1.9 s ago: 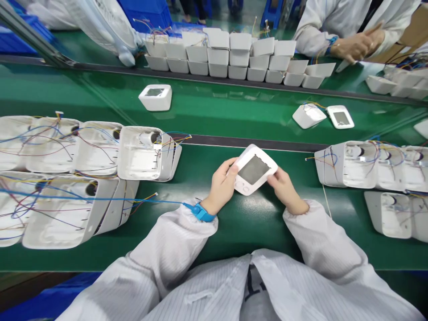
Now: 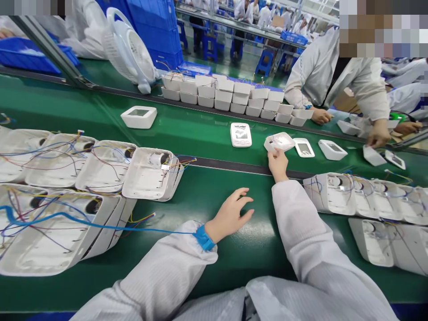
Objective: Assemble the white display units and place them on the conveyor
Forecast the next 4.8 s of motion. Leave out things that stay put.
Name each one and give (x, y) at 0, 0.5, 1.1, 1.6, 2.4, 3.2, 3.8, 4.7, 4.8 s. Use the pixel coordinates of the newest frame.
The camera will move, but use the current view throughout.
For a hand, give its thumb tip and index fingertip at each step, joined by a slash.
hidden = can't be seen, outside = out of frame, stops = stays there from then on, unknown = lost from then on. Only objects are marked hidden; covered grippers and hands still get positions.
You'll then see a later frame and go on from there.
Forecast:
white base housing with wires: (279, 144) (254, 181) (257, 198) (265, 211) (270, 212) stops
white display panel with circuit board: (304, 147) (304, 147) (294, 146) (271, 148) (253, 192) (267, 194) (275, 198) (282, 200) (280, 201)
left hand: (251, 209)/(254, 201) (241, 196)/(248, 190) (245, 205)/(251, 194) (248, 199)/(251, 193) (236, 186)/(254, 185) (251, 205)/(259, 195) (256, 214)/(258, 203) (257, 218)/(258, 210) (256, 218)/(258, 209)
right hand: (272, 151)/(275, 148) (276, 173)/(272, 178) (282, 153)/(283, 151) (281, 156)/(280, 148) (289, 198)/(283, 197) (266, 199)/(263, 197) (261, 204)/(262, 210) stops

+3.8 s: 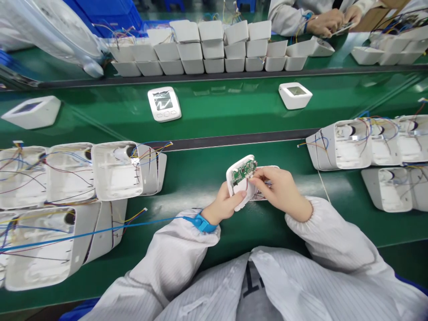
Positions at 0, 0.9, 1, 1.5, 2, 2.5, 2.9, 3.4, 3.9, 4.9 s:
white display panel with circuit board: (241, 180) (244, 182) (245, 183) (245, 183) (246, 187) (247, 185) (259, 174) (248, 180) (239, 180) (244, 177)
left hand: (248, 191)/(251, 177) (248, 195)/(251, 184) (248, 195)/(251, 184) (248, 194)/(251, 184) (248, 196)/(255, 183) (244, 194)/(251, 180) (253, 199)/(246, 160) (252, 203)/(241, 161) (245, 203)/(236, 162) (239, 201)/(245, 166)
right hand: (252, 178)/(255, 184) (251, 178)/(255, 184) (251, 178)/(256, 185) (253, 178)/(256, 181) (252, 181)/(251, 165) (252, 179)/(252, 160) (251, 187)/(249, 192) (257, 178)/(258, 181) (248, 178)/(246, 178) (246, 178)/(246, 182)

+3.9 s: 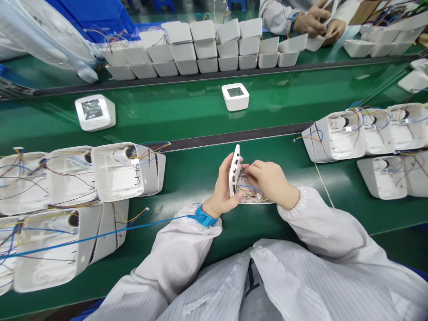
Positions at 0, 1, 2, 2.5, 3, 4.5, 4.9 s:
white base housing with wires: (254, 191) (254, 191) (254, 191) (254, 191) (254, 191) (259, 191) (242, 174)
white display panel with circuit board: (235, 170) (236, 169) (237, 168) (239, 169) (242, 173) (259, 185) (251, 185)
left hand: (243, 197)/(233, 157) (238, 194)/(242, 161) (237, 192)/(242, 161) (241, 194)/(241, 159) (250, 196)/(241, 158) (262, 203)/(258, 169) (244, 177)/(245, 168)
right hand: (246, 174)/(245, 173) (244, 173)/(245, 177) (248, 199)/(246, 191) (249, 187)/(249, 193) (252, 177)/(248, 179) (258, 149)/(255, 143) (254, 160)/(253, 149)

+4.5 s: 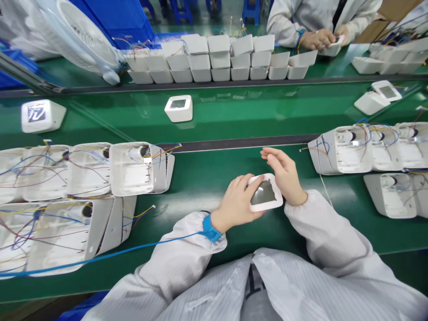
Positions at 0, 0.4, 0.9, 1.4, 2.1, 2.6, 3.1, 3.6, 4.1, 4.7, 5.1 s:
white base housing with wires: (263, 198) (248, 181) (249, 181) (251, 179) (250, 158) (253, 178) (251, 178) (256, 167) (261, 117) (245, 100) (245, 100)
white display panel with circuit board: (263, 193) (240, 197) (240, 199) (253, 193) (255, 165) (264, 166) (260, 166) (263, 173) (261, 112) (245, 95) (245, 95)
left hand: (265, 210)/(263, 177) (249, 183)/(251, 174) (248, 183)/(251, 175) (249, 183)/(252, 174) (227, 166)/(229, 159) (249, 185)/(235, 167) (247, 183)/(233, 168) (244, 179)/(228, 156) (248, 183)/(249, 175) stops
right hand: (266, 158)/(262, 151) (261, 167)/(260, 157) (255, 173)/(255, 160) (256, 172)/(254, 164) (253, 176)/(248, 164) (250, 184)/(247, 169) (249, 184)/(245, 168) (255, 175)/(254, 160) (269, 124)/(263, 128) (245, 144)/(242, 143) (245, 144)/(242, 143)

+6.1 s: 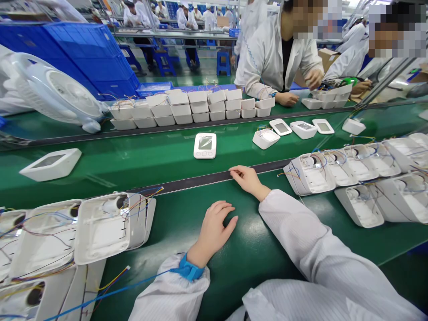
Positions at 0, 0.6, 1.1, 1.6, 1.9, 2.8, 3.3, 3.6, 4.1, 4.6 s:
white base housing with wires: (265, 138) (256, 137) (231, 211) (241, 229) (237, 230) (245, 230) stops
white display panel with circuit board: (280, 128) (280, 128) (280, 128) (280, 128) (251, 133) (107, 263) (169, 276) hidden (211, 242) (224, 228)
left hand: (235, 217)/(236, 211) (235, 217)/(236, 211) (225, 210)/(224, 196) (239, 225)/(244, 211) (238, 221)/(241, 211) (208, 203)/(221, 192) (196, 205)/(228, 195) (200, 203)/(223, 194) (214, 210)/(234, 205) (226, 218)/(233, 210)
right hand: (232, 172)/(229, 171) (255, 147)/(256, 145) (246, 184)/(247, 190) (246, 150)/(249, 146) (252, 139)/(256, 136) (239, 196)/(231, 197) (242, 227)/(231, 229) (272, 205)/(261, 216) (235, 229)/(228, 229) (236, 221)/(231, 221)

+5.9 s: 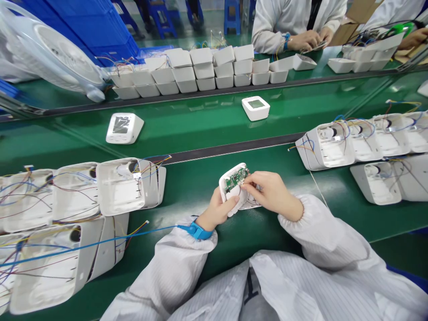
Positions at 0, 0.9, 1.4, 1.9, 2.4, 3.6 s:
white display panel with circuit board: (235, 186) (236, 186) (238, 189) (238, 190) (245, 185) (227, 181)
left hand: (240, 196)/(242, 177) (240, 195)/(243, 187) (240, 198)/(245, 186) (241, 199)/(246, 186) (219, 186)/(236, 172) (234, 204)/(232, 171)
right hand: (244, 184)/(246, 188) (244, 181)/(248, 187) (243, 185)/(245, 167) (244, 187)/(241, 169) (249, 184)/(251, 178) (238, 182)/(239, 183)

